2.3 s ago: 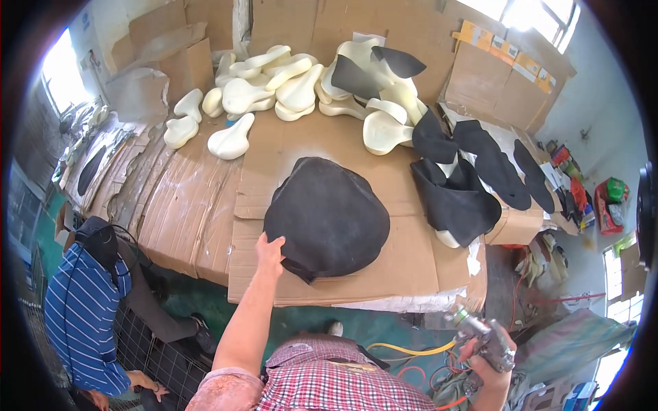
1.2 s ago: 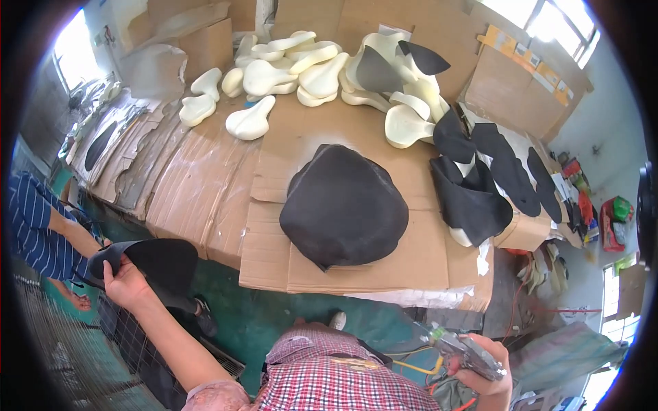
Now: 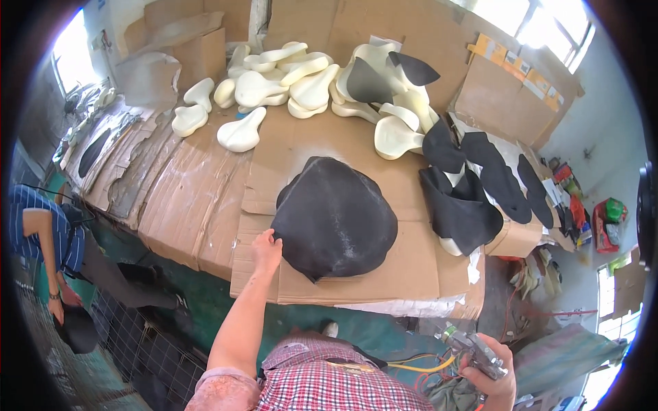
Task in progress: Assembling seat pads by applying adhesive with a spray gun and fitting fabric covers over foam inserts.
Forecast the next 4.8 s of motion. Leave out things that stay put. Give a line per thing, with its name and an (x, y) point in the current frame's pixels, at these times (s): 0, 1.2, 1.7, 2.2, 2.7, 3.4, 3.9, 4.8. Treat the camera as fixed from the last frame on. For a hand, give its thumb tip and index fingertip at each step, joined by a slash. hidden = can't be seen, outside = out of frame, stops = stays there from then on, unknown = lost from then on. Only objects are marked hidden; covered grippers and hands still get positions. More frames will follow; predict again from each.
metal spray gun: (476, 352) (491, 348) (498, 354) (475, 336) (479, 353) (488, 349) (493, 330) (480, 337)
black fabric seat cover: (334, 219) (345, 218) (170, 214) (152, 259) (76, 214) hidden hidden hidden
left hand: (278, 239)/(272, 232) (304, 209)/(296, 195) (124, 219)/(125, 208) (108, 253)/(109, 239) (149, 234)/(145, 227) (279, 236)/(273, 229) (280, 230)/(272, 226) (236, 170)/(247, 160)
right hand: (464, 375)/(475, 333) (479, 371)/(493, 328) (484, 375)/(497, 338) (458, 363)/(468, 319) (467, 375)/(475, 335) (470, 375)/(481, 336) (478, 352)/(490, 315) (472, 358)/(475, 322)

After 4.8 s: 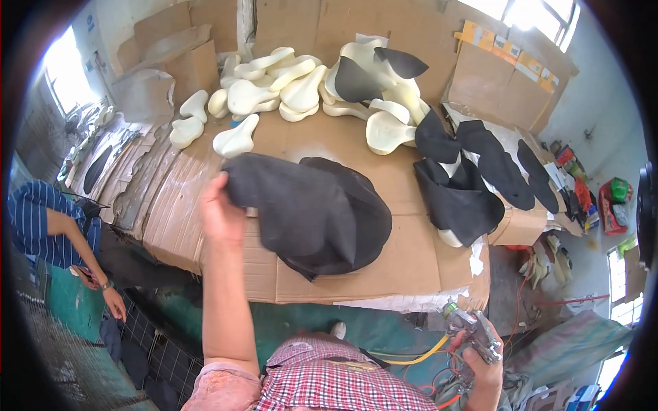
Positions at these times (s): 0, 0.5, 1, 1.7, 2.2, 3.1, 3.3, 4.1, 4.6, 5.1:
metal spray gun: (476, 331) (460, 307) (407, 238) (412, 238) (435, 251) (474, 334) (486, 347) (487, 315) (491, 335) (490, 323)
black fabric seat cover: (293, 206) (133, 253) (114, 259) (170, 221) (170, 221) hidden hidden hidden hidden hidden
black fabric seat cover: hidden (326, 219) (326, 219) (329, 207) (338, 207) (319, 215) (319, 215) (319, 215) (333, 213) (333, 213)
left hand: (221, 175)/(232, 165) (100, 263)/(105, 251) (101, 315)/(102, 306) (315, 240)/(309, 218) (323, 234)/(312, 213) (203, 261)/(197, 255) (205, 264)/(198, 258) (242, 248)/(240, 242) (282, 233)/(276, 226) (294, 231)/(288, 222)
right hand: (466, 353)/(471, 315) (447, 321)/(455, 290) (392, 238)/(398, 211) (408, 246)/(415, 229) (431, 262)/(444, 242) (457, 355)/(469, 310) (468, 367)/(486, 324) (475, 339)/(482, 296) (482, 362)/(484, 318) (480, 344)/(484, 305)

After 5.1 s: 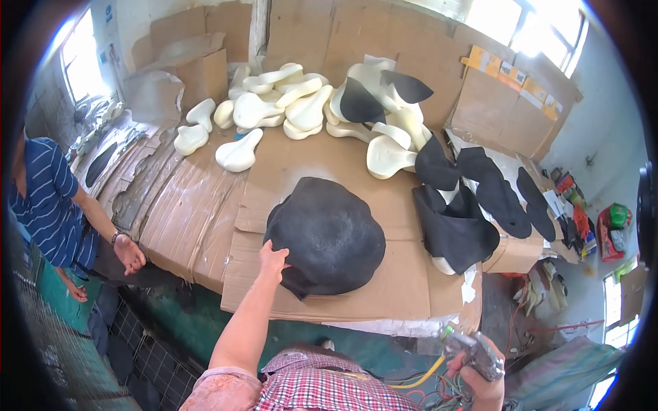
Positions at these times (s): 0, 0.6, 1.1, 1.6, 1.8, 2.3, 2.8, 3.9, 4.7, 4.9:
metal spray gun: (474, 352) (475, 358) (445, 360) (473, 367) (478, 353) (461, 363) (486, 361) (479, 371) (475, 358) (478, 344)
black fabric seat cover: (326, 236) (156, 237) (144, 229) (82, 234) (82, 234) (82, 234) hidden hidden hidden hidden
black fabric seat cover: hidden (323, 238) (323, 238) (323, 238) (323, 238) (324, 238) (324, 237) (145, 221) (160, 371) (160, 371)
left hand: (288, 250)/(283, 240) (122, 223)/(119, 210) (114, 240)/(114, 232) (222, 238)/(219, 231) (267, 248)/(266, 242) (272, 251)/(269, 245) (281, 253)/(275, 245) (114, 240)/(116, 238) (192, 240)/(187, 234) (262, 251)/(257, 244)
right hand: (462, 373)/(469, 335) (462, 381)/(474, 334) (428, 385)/(437, 341) (460, 383)/(471, 347) (461, 379)/(476, 336) (450, 387)/(459, 347) (469, 385)/(483, 347) (472, 388)/(487, 348) (462, 377)/(473, 336) (464, 371)/(476, 325)

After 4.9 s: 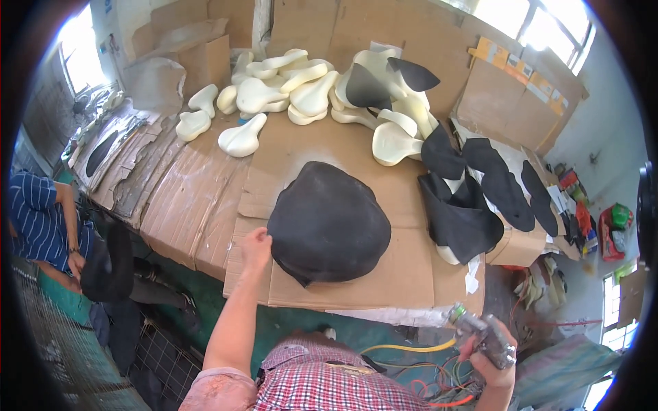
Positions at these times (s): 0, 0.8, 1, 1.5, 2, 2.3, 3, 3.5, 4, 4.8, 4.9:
metal spray gun: (486, 336) (480, 355) (485, 329) (474, 348) (474, 368) (469, 326) (482, 325) (482, 313) (473, 350) (476, 340) (471, 348)
black fabric seat cover: (329, 223) (340, 223) (335, 223) (225, 213) (144, 219) (156, 260) (90, 230) (90, 230) hidden hidden hidden
black fabric seat cover: hidden hidden hidden (331, 222) (331, 222) (331, 222) (331, 222) (334, 224) (333, 223) (304, 217) (242, 215)
left hand: (268, 236)/(263, 229) (285, 236)/(275, 230) (287, 237)/(278, 231) (182, 201)/(185, 187) (115, 240)/(117, 236) (112, 246)/(113, 239) (218, 229)/(215, 222) (276, 244)/(271, 239) (278, 236)/(269, 230) (245, 203)/(243, 188) (197, 200)/(198, 190)
right hand: (472, 363)/(485, 317) (471, 377)/(474, 344) (471, 353)/(479, 314) (464, 370)/(465, 331) (460, 390)/(466, 351) (454, 348)/(463, 309) (469, 348)/(478, 309) (468, 337)/(476, 299) (464, 371)/(469, 332) (467, 362)/(476, 321) (463, 369)/(471, 329)

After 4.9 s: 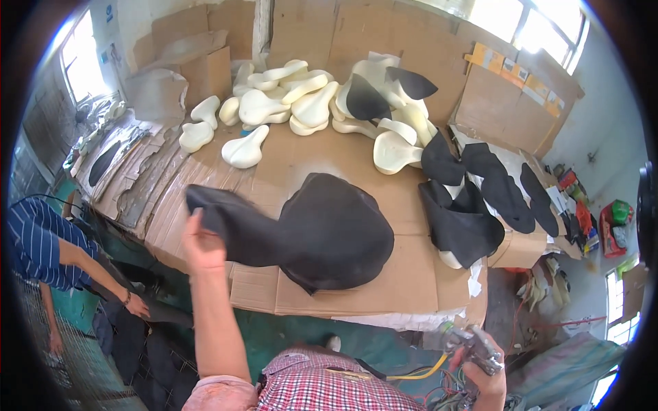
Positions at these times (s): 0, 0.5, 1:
metal spray gun: (474, 347) (474, 371) (480, 331)
black fabric seat cover: (245, 228) (145, 258) (145, 272)
left hand: (198, 213)/(199, 203) (111, 257)/(107, 253) (109, 269)/(107, 262)
right hand: (466, 368)/(472, 329) (461, 395)/(472, 352) (463, 350)/(476, 314)

